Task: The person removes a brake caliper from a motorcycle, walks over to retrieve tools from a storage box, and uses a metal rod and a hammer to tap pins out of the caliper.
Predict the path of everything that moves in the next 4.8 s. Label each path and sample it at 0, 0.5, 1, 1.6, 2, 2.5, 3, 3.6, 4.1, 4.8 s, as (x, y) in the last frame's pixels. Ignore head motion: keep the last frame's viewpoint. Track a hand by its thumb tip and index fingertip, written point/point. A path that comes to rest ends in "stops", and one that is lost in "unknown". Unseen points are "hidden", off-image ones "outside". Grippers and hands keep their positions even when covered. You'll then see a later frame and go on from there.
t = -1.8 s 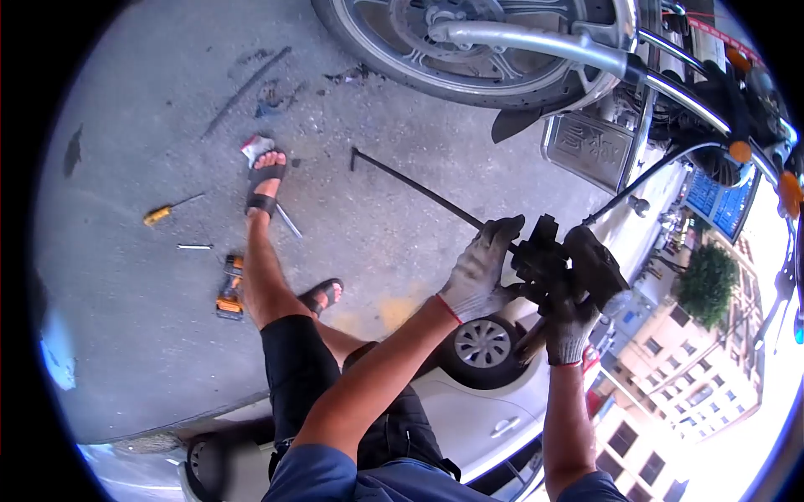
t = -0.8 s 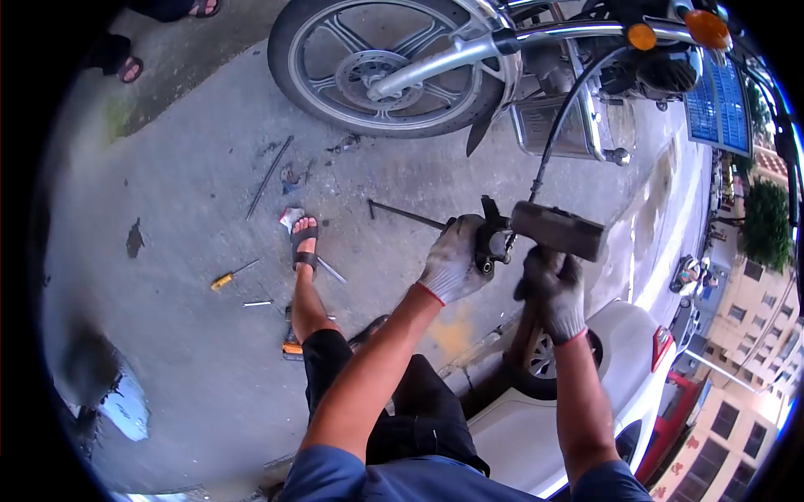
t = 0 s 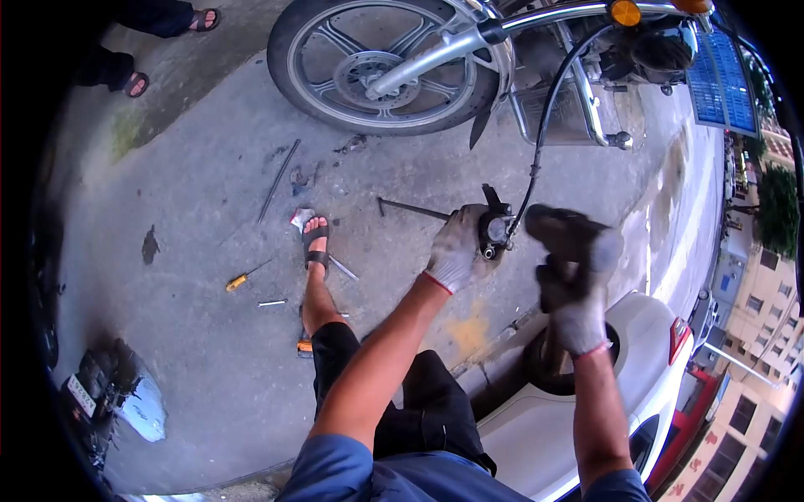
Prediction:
wooden-handled sledge hammer: (570, 251) (602, 263) (611, 269) (537, 257) (536, 256) (570, 268) (605, 259) (552, 255) (557, 239) (563, 254)
long T-handle metal rod: (417, 210) (421, 210) (420, 211) (418, 213) (419, 218) (421, 214) (423, 211) (412, 209) (397, 207) (401, 210)
left hand: (498, 245)/(484, 210) (498, 247)/(492, 217) (496, 244)/(488, 214) (495, 251)/(489, 216) (496, 253)/(488, 218) (493, 248)/(488, 212) (496, 245)/(490, 214) (491, 246)/(487, 209) (485, 241)/(472, 200) (491, 258)/(479, 202)
right hand: (544, 268)/(553, 252) (568, 280)/(566, 274) (559, 277)/(562, 281) (519, 279)/(522, 275) (519, 276)/(525, 273) (545, 284)/(552, 282) (570, 271)/(577, 269) (525, 253)/(528, 254) (515, 228)/(516, 228) (517, 242)/(530, 232)

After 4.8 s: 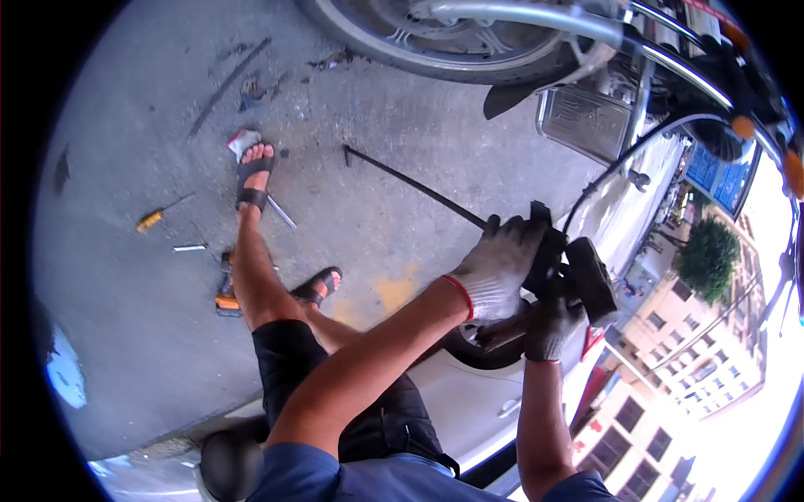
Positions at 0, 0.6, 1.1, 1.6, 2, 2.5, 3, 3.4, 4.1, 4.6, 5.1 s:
black brake caliper: (545, 255) (545, 263) (546, 263) (545, 261) (546, 262) (529, 237) (497, 185) (483, 130) (495, 144) (511, 213) (523, 223)
wooden-handled sledge hammer: (580, 289) (608, 315) (623, 326) (648, 346) (638, 340) (537, 349) (386, 270) (346, 253) stops
long T-handle metal rod: (420, 186) (475, 222) (477, 221) (478, 219) (479, 221) (484, 221) (487, 221) (406, 152) (374, 140) (528, 226) (517, 217)
small silver wrench: (190, 247) (190, 247) (190, 247) (190, 247) (190, 247) (190, 247) (190, 247) (190, 247) (283, 283) (487, 336) (561, 284)
left hand: (526, 286)/(538, 219) (533, 296)/(549, 244) (532, 292)/(551, 242) (529, 291)/(549, 241) (528, 294)/(549, 246) (516, 265)/(533, 220) (503, 204)/(501, 156) (513, 164)/(502, 106) (478, 151)/(472, 98) (497, 248)/(521, 193) (512, 265)/(525, 200)
right hand: (559, 276)/(568, 264) (587, 328)/(589, 316) (600, 336)/(602, 328) (621, 349)/(622, 343) (610, 345)/(613, 339) (522, 349)/(520, 342) (368, 285)/(370, 287) (259, 266)/(259, 261) (220, 241)/(218, 243) (511, 313)/(498, 308) (543, 301)/(537, 287)

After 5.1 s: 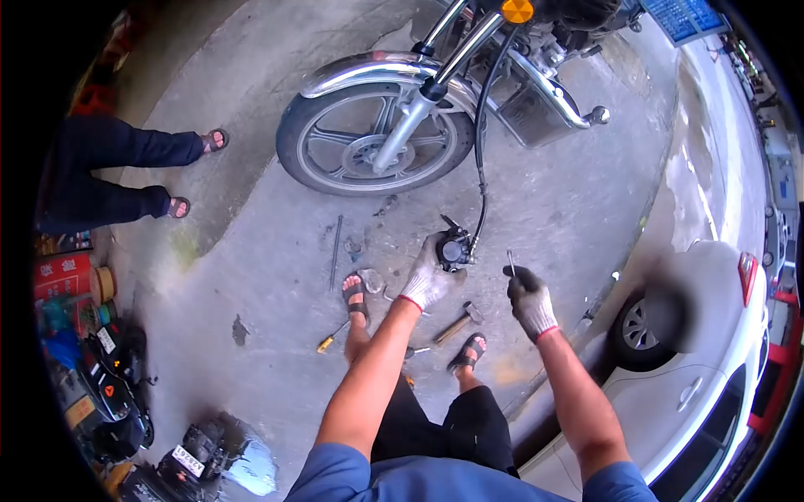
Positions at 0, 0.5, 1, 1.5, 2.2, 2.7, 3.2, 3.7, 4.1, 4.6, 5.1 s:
black brake caliper: (454, 247) (458, 249) (464, 248) (463, 248) (465, 247) (462, 247) (463, 247) (463, 246) (454, 240) (469, 249) (474, 248)
long T-handle metal rod: (458, 244) (438, 247) (418, 249) (420, 247) (421, 246) (417, 245) (420, 245) (420, 245) (414, 245) (419, 247) (421, 248)
small silver wrench: (511, 262) (494, 252) (476, 241) (479, 243) (484, 247) (490, 244) (486, 246) (479, 249) (472, 245) (492, 252) (489, 254)
left hand: (464, 271)/(448, 236) (461, 271)/(450, 239) (461, 274)/(449, 237) (465, 273)/(451, 237) (464, 272)/(453, 236) (462, 272)/(450, 235) (464, 268)/(450, 236) (464, 268)/(453, 237) (455, 264)/(445, 229) (468, 267)/(459, 245) (483, 266)/(463, 241)
right hand: (510, 280)/(506, 273) (483, 261)/(486, 256) (495, 244)/(498, 240) (504, 250)/(509, 247) (494, 261)/(498, 262) (507, 264)/(506, 258) (500, 271)/(499, 257) (491, 271)/(490, 257) (480, 262)/(483, 268) (502, 284)/(503, 281) (502, 276)/(504, 272)

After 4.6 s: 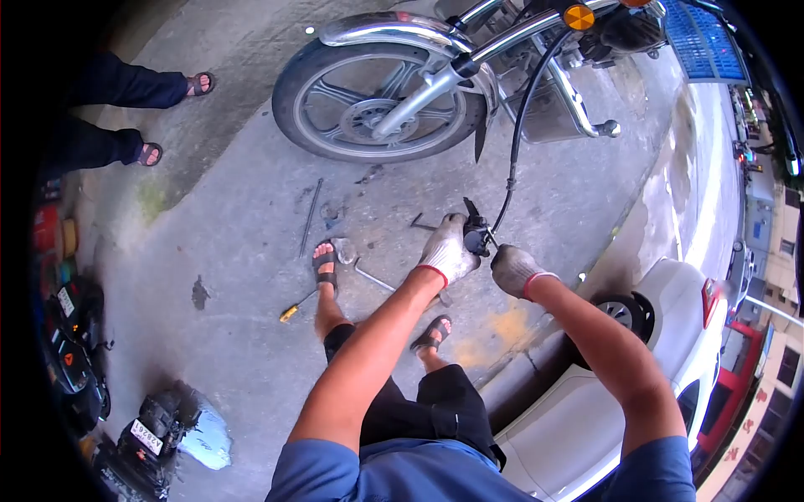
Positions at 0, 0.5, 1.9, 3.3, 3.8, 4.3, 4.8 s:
black brake caliper: (476, 235) (480, 235) (488, 248) (477, 239) (456, 243) (447, 241) (428, 230)
long T-handle metal rod: (425, 226) (426, 227) (431, 236) (426, 230) (436, 234) (446, 237) (447, 257)
small silver wrench: (494, 241) (496, 243) hidden (495, 251) (551, 229) (428, 229) (394, 241)
left hand: (473, 253)/(466, 230) (489, 254)/(469, 226) (490, 263)/(472, 240) (488, 261)/(463, 227) (473, 257)/(459, 233) (447, 252)/(447, 227) (432, 234)/(425, 207)
right hand: (499, 273)/(499, 270) (505, 267)/(505, 262) (504, 283)/(507, 281) (497, 269)/(497, 274) (563, 255)/(561, 249) (427, 251)/(437, 232) (434, 254)/(432, 254)

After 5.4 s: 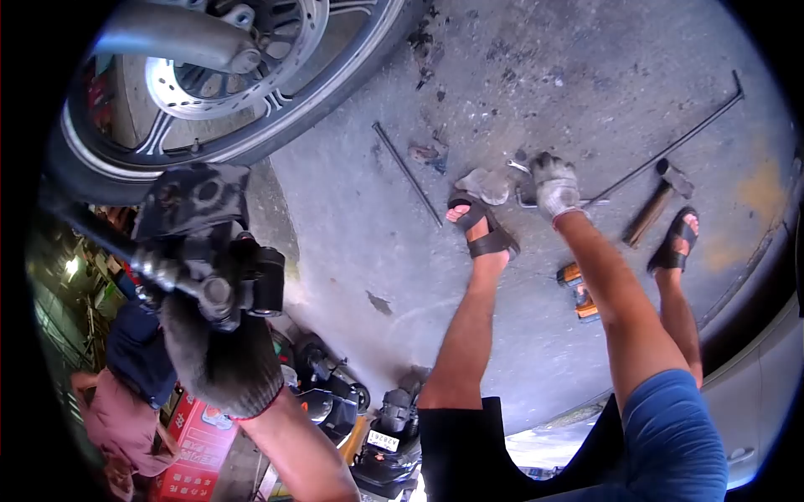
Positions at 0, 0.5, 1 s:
black brake caliper: (207, 245) (216, 249) outside
small silver wrench: (519, 166) (536, 170) hidden
crumpled whitish rag: (485, 186) (514, 203) hidden
left hand: (171, 310)/(161, 254) (259, 300)/(154, 186) unknown
right hand: (540, 178)/(535, 167) (531, 220)/(536, 199) unknown

